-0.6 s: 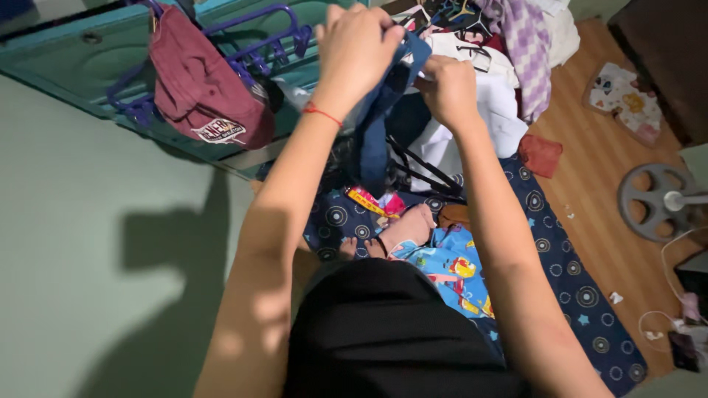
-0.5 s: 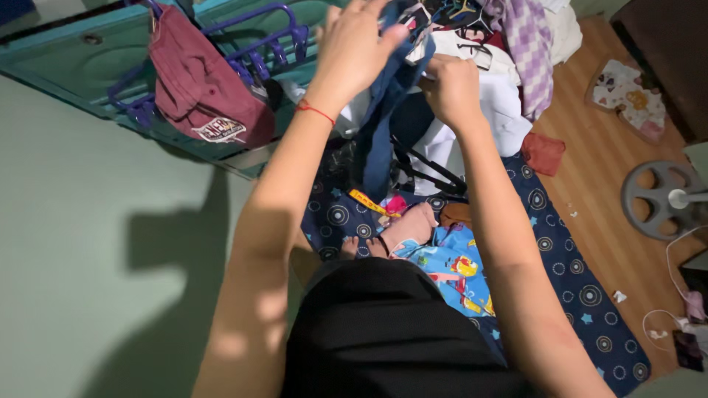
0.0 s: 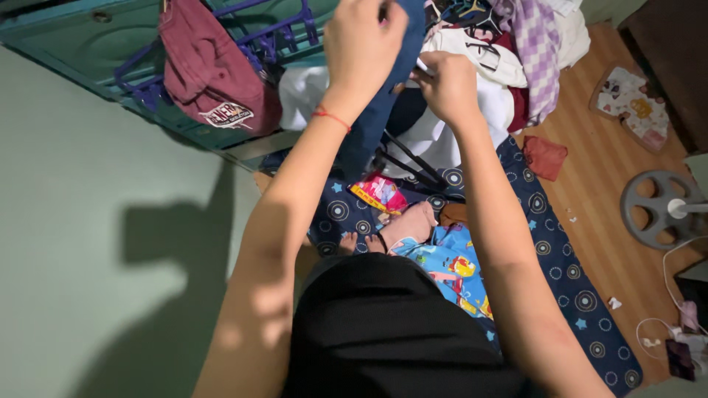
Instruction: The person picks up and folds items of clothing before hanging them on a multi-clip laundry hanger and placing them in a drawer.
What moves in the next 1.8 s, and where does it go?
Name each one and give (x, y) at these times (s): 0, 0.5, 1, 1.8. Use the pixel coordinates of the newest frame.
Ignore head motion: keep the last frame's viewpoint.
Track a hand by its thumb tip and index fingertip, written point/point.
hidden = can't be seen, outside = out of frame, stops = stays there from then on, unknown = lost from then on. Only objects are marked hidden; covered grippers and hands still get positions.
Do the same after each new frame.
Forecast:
navy blue necktie: (378, 102) (385, 101) (382, 101) (399, 95)
white shirt with black hanger: (434, 135) (434, 144) (440, 153) (454, 118)
left hand: (393, 3)/(389, 2) (409, 38)/(398, 27) (415, 20)/(401, 9) (350, 71)/(349, 71)
right hand: (413, 77)/(415, 61) (418, 78)/(424, 70) (416, 89)/(421, 77) (447, 43)/(459, 16)

